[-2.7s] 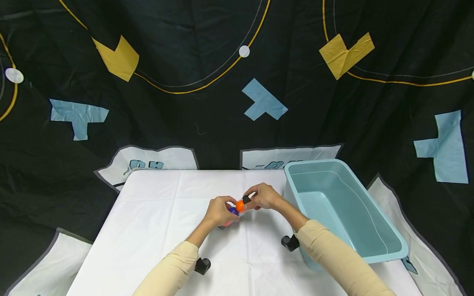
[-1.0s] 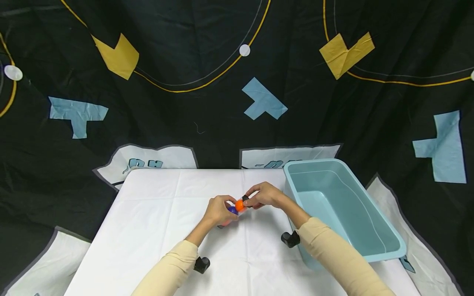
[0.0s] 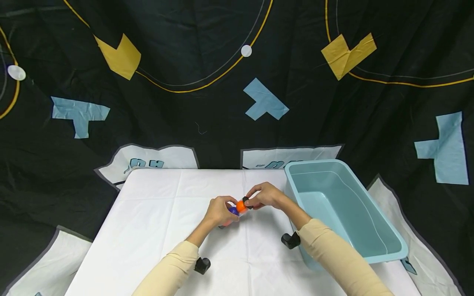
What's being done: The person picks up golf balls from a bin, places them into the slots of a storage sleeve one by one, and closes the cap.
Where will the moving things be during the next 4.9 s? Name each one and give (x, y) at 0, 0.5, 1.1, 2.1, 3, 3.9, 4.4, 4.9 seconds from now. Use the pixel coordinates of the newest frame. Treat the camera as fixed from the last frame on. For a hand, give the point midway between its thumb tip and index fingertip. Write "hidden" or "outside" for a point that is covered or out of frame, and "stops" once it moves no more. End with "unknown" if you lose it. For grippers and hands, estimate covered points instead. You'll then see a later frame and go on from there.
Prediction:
clear sleeve of golf balls: (233, 214) (232, 214) (230, 214) (230, 214) (229, 213) (228, 214) (221, 207) (220, 200)
black round cap: (247, 201) (246, 202) (243, 202) (243, 201) (241, 202) (240, 203) (225, 192) (220, 185)
left hand: (239, 212) (239, 212) (237, 213) (237, 213) (236, 212) (235, 212) (224, 204) (221, 196)
right hand: (247, 201) (247, 202) (244, 202) (244, 203) (243, 203) (248, 204) (261, 202) (265, 204)

